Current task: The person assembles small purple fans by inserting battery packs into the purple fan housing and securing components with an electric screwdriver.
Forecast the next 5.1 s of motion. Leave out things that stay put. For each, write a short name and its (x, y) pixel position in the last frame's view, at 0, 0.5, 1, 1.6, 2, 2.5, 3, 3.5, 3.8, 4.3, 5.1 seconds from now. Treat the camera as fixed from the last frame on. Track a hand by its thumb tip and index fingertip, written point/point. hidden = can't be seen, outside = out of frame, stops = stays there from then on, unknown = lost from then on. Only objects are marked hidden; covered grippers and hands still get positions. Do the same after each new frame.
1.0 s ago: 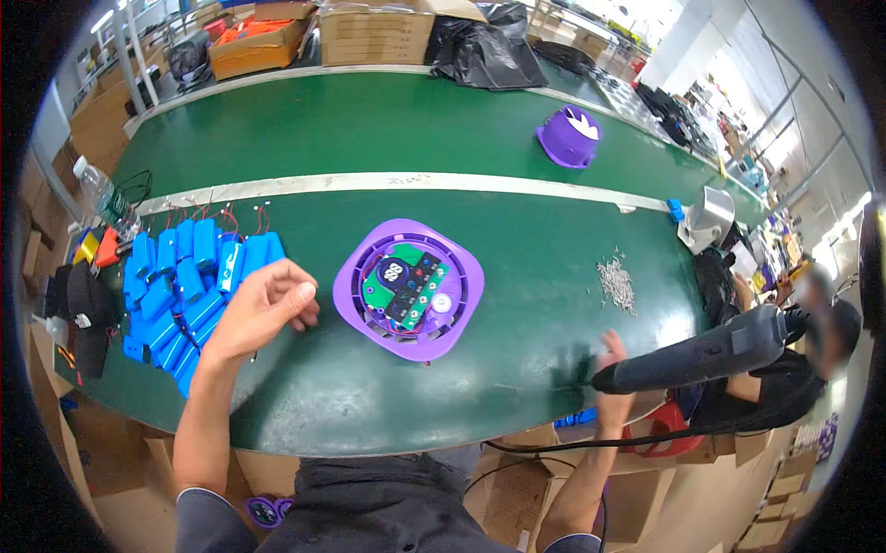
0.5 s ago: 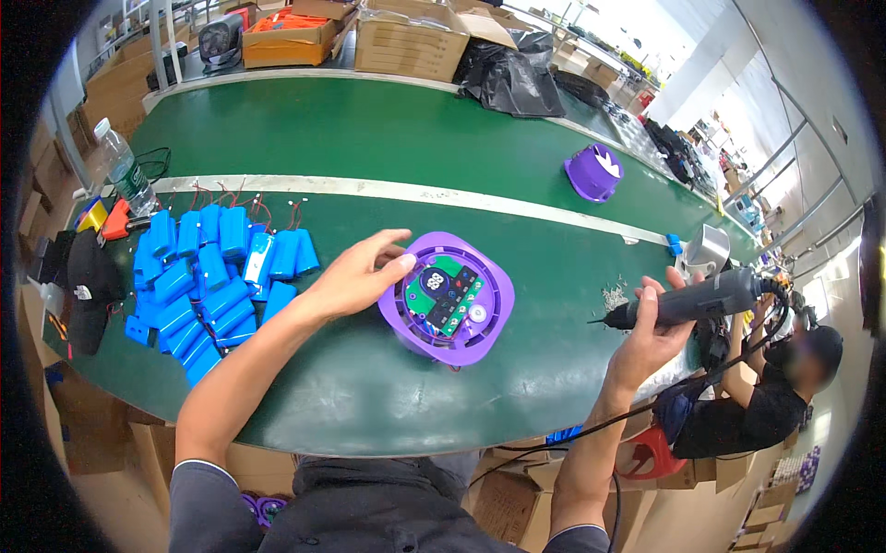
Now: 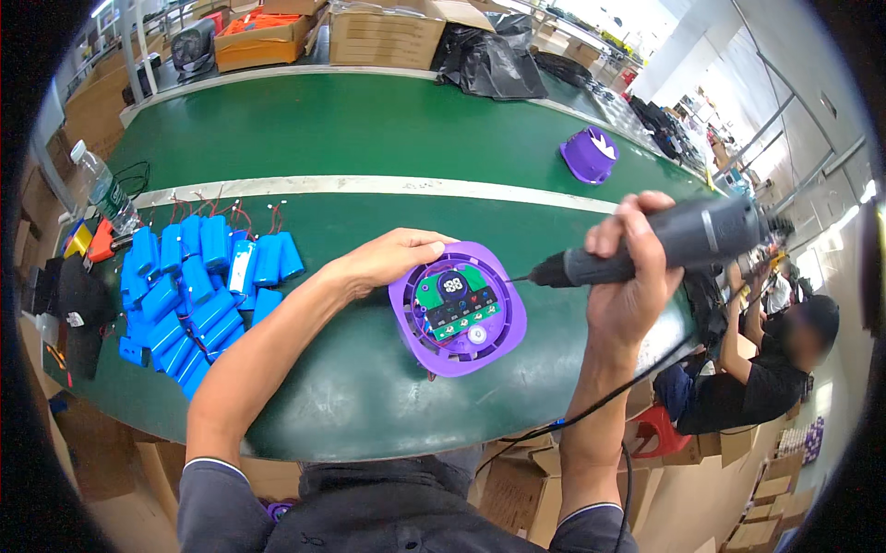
purple fan housing with green circuit board: (457, 307) (478, 338) (481, 341) stops
dark gray electric screwdriver: (658, 243) (662, 220) (640, 220) (633, 224) (613, 204) (667, 234) (680, 323) (630, 310) (629, 318) (617, 294) (689, 330)
left hand: (445, 249)/(461, 251) (470, 277)/(483, 277) (468, 281)/(487, 285) (469, 282)/(488, 287) (470, 281)/(489, 285) (477, 293)/(490, 272) (497, 297)/(496, 287) (474, 291)/(472, 286) (475, 294)/(473, 288) (474, 290)/(471, 286) (448, 359)/(457, 351)
right hand: (645, 216)/(648, 189) (619, 189)/(620, 186) (595, 204)/(600, 189) (584, 208)/(589, 197) (547, 197)/(559, 196) (630, 214)/(633, 198) (654, 323)/(653, 290) (580, 315)/(589, 281) (586, 320)/(595, 285) (533, 291)/(553, 271) (673, 332)/(673, 296)

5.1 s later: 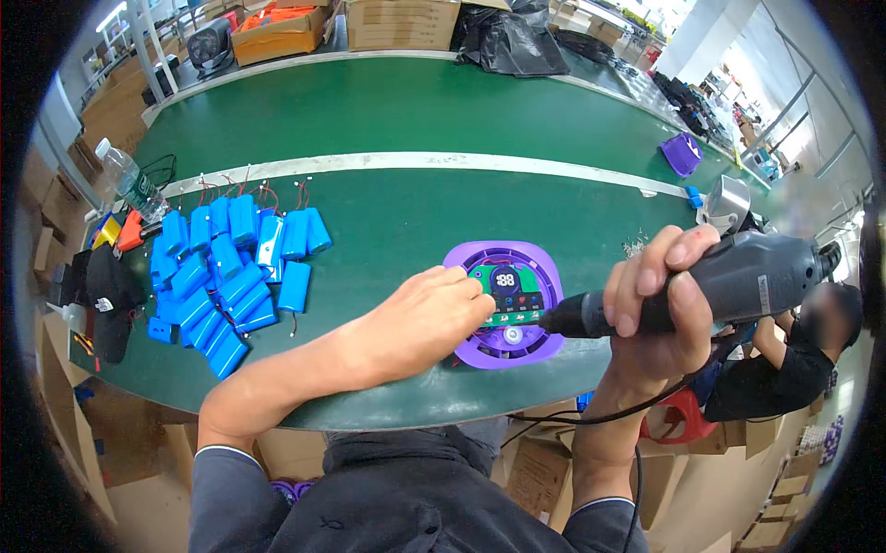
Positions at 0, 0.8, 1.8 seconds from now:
purple fan housing with green circuit board: (503, 304) (548, 318) (520, 305)
dark gray electric screwdriver: (706, 289) (773, 382) (739, 363)
left hand: (468, 324)/(476, 315) (602, 257)/(605, 259) (474, 328)/(511, 280)
right hand: (684, 284)/(685, 248) (763, 375)/(766, 357) (714, 368)/(718, 333)

